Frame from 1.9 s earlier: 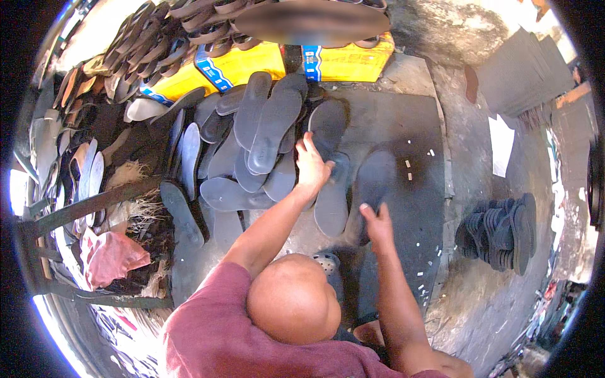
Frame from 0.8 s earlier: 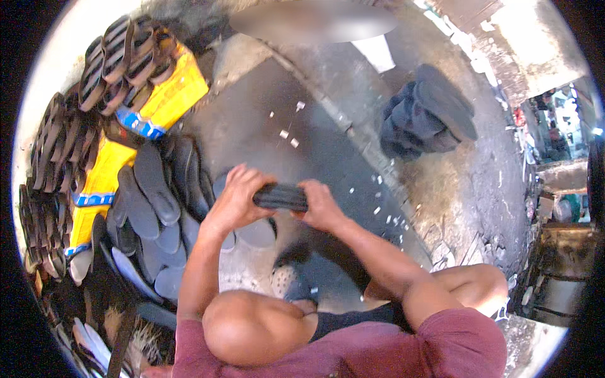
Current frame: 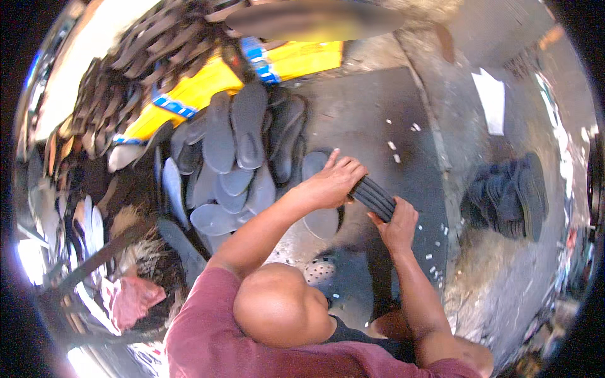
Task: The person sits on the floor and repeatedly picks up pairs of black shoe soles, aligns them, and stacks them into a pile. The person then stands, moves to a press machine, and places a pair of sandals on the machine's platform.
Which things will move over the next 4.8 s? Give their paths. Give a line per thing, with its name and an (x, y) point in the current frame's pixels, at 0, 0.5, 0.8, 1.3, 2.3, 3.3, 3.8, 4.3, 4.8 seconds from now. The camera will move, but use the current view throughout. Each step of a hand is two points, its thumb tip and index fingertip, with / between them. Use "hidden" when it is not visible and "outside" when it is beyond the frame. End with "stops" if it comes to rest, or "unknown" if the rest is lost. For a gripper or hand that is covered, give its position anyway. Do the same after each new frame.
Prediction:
stack of black soles: (373, 198) (424, 182) hidden hidden (420, 188) stops
stack of black soles: (218, 132) (221, 120) (315, 144) (400, 172) (333, 201) (351, 220) (357, 219) (351, 221) (372, 181)
left hand: (354, 196)/(365, 168) (241, 136)/(205, 129) (287, 167)/(300, 140) (347, 174)/(343, 162) (263, 171)/(252, 152) (332, 229)/(337, 205) (338, 226)/(350, 196) (324, 226)/(337, 203) (369, 186)/(359, 173)
right hand: (370, 216)/(395, 198) (418, 186)/(437, 182) (370, 190)/(401, 161) (386, 192)/(391, 175) (363, 214)/(370, 191) (362, 242)/(373, 216) (359, 239)/(381, 220) (354, 243)/(374, 222) (426, 185)/(444, 173)

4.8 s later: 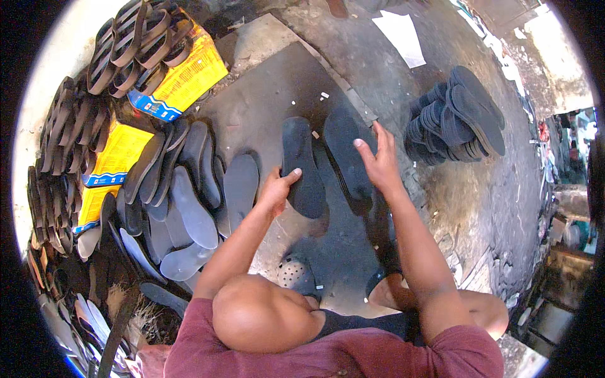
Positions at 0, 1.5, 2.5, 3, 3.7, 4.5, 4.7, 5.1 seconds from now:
stack of black soles: (302, 167) (326, 163) stops
stack of black soles: hidden (287, 193) (303, 202) (252, 194) (278, 190) (283, 172) (275, 181) (277, 177)
left hand: (300, 175)/(288, 165) (235, 259)/(203, 261) (197, 174)/(163, 157) (213, 199)/(193, 198) (182, 164)/(171, 144) (205, 181)/(183, 172) (176, 189)/(156, 180) (202, 205)/(176, 209)
right hand: (353, 150)/(369, 130) (288, 206)/(296, 198) (306, 211)/(310, 202) (256, 208)/(263, 190) (289, 210)/(296, 202) (276, 203)/(289, 175) (278, 211)/(292, 186) (279, 209)/(298, 187)

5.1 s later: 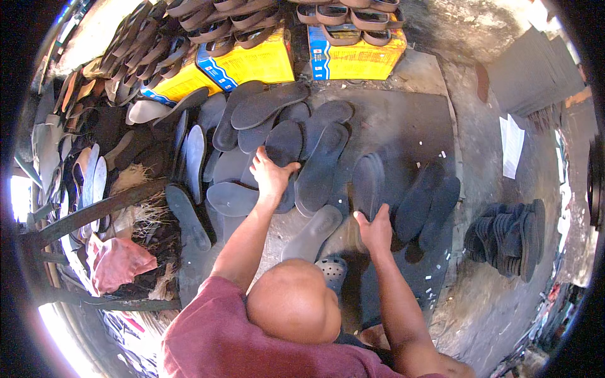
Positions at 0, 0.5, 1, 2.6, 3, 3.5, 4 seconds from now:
stack of black soles: (369, 187) (361, 221) (372, 242) (441, 189) stops
stack of black soles: (312, 234) (312, 234) (312, 234) (312, 234) (332, 239) (330, 238) (329, 243)
left hand: (290, 163)/(263, 148) (338, 220)/(347, 185) (359, 245)/(381, 225) (249, 197)/(240, 186) (313, 185)/(295, 168) (331, 212)/(333, 199) (334, 198)/(322, 167)
right hand: (356, 214)/(380, 207) (359, 253)/(385, 235) (366, 259)/(391, 245) (324, 241)/(311, 225) (358, 256)/(360, 236) (353, 253)/(362, 236) (346, 261)/(350, 242)

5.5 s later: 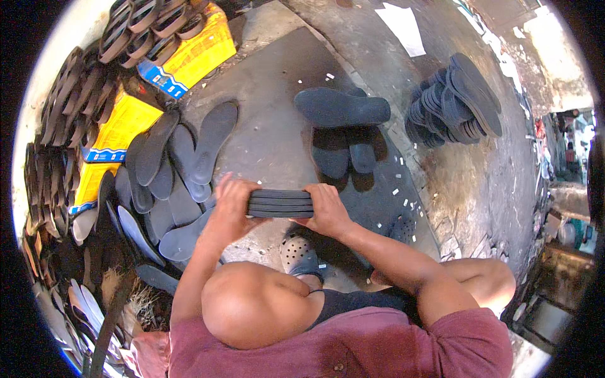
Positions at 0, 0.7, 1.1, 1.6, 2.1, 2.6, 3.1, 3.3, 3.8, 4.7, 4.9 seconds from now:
stack of black soles: (281, 203) (314, 183) (346, 144) (348, 139) stops
stack of black soles: (214, 140) (214, 140) (214, 140) (243, 146) (251, 155) (250, 140) (258, 153) (258, 153) (259, 152) (362, 120) (372, 109)
stack of black soles: hidden hidden hidden (157, 148) (157, 148) (157, 148) (180, 152) (196, 136) (208, 144) (331, 116) (339, 115)
left hand: (264, 217)/(260, 189) (329, 189)/(316, 157) (310, 145)/(305, 145) (256, 150)/(222, 150) (225, 177)/(197, 174) (181, 155)/(160, 154) (191, 162)/(164, 163) (207, 158)/(181, 149) (217, 176)/(199, 172) (339, 133)/(307, 110) (345, 133)/(317, 117)
right hand: (297, 218)/(304, 189) (341, 167)/(339, 146) (381, 133)/(371, 137) (272, 164)/(287, 138) (258, 166)/(259, 163) (261, 175)/(270, 143) (267, 177)/(277, 161) (267, 176)/(277, 160) (275, 182)/(286, 167) (367, 120)/(378, 124) (367, 121)/(377, 131)

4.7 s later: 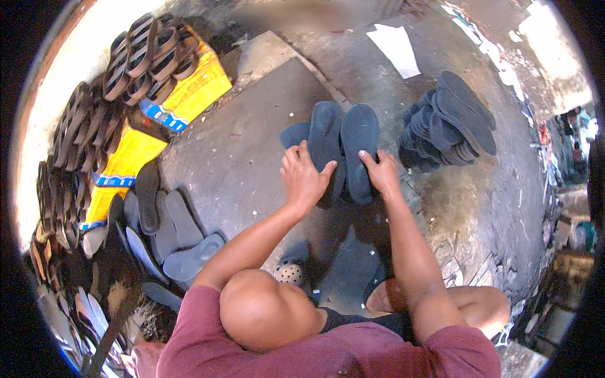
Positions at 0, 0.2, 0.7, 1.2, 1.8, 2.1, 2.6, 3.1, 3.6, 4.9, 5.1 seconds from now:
stack of black soles: (359, 151) (367, 139) (355, 159) stops
stack of black soles: hidden hidden (186, 220) (186, 231) (186, 248) (220, 209) (240, 225) (247, 196) (251, 205) stops
black shoe sole: (147, 196) (147, 196) (147, 196) (147, 196) (147, 196) (147, 196) (147, 196) (153, 189) (181, 192) stops
left hand: (333, 167)/(301, 145) (339, 166)/(312, 150) (228, 256)/(228, 229) (218, 220)/(208, 205) (193, 258)/(191, 247) (214, 231)/(211, 225) (203, 233)/(176, 229) (175, 212)/(150, 207) (186, 291)/(169, 309) (231, 215)/(225, 187) (241, 228)/(231, 189)
right hand: (361, 152)/(375, 154) (363, 153)/(374, 161) (274, 207)/(273, 183) (280, 247)/(275, 232) (274, 205)/(252, 187) (244, 194)/(245, 190) (271, 221)/(260, 207) (276, 205)/(274, 185) (276, 216)/(278, 198) (264, 214)/(272, 188) (255, 221)/(263, 189)

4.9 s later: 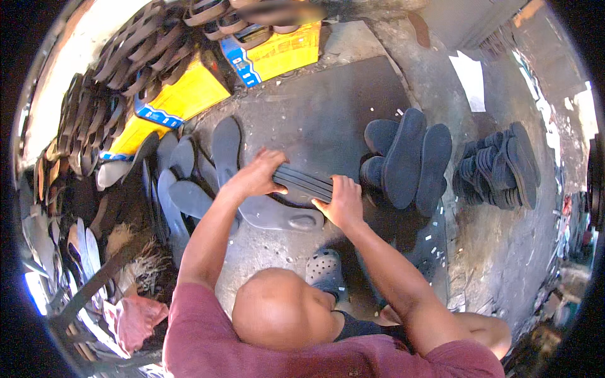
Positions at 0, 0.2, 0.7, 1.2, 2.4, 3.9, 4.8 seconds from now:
stack of black soles: (304, 183) (316, 185) (281, 178) (430, 140) (426, 143) stops
stack of black soles: (279, 215) (279, 215) (279, 215) (279, 215) (295, 159) (308, 192) (303, 202)
left hand: (285, 190)/(288, 159) (308, 208)/(315, 164) (266, 188)/(264, 163) (409, 126)/(381, 112) (271, 187)/(263, 177) (291, 201)/(281, 168) (288, 214)/(283, 182)
right hand: (315, 198)/(333, 174) (307, 202)/(326, 173) (301, 192)/(313, 171) (470, 143)/(462, 139) (290, 188)/(306, 160) (325, 216)/(336, 186) (320, 219)/(331, 194)

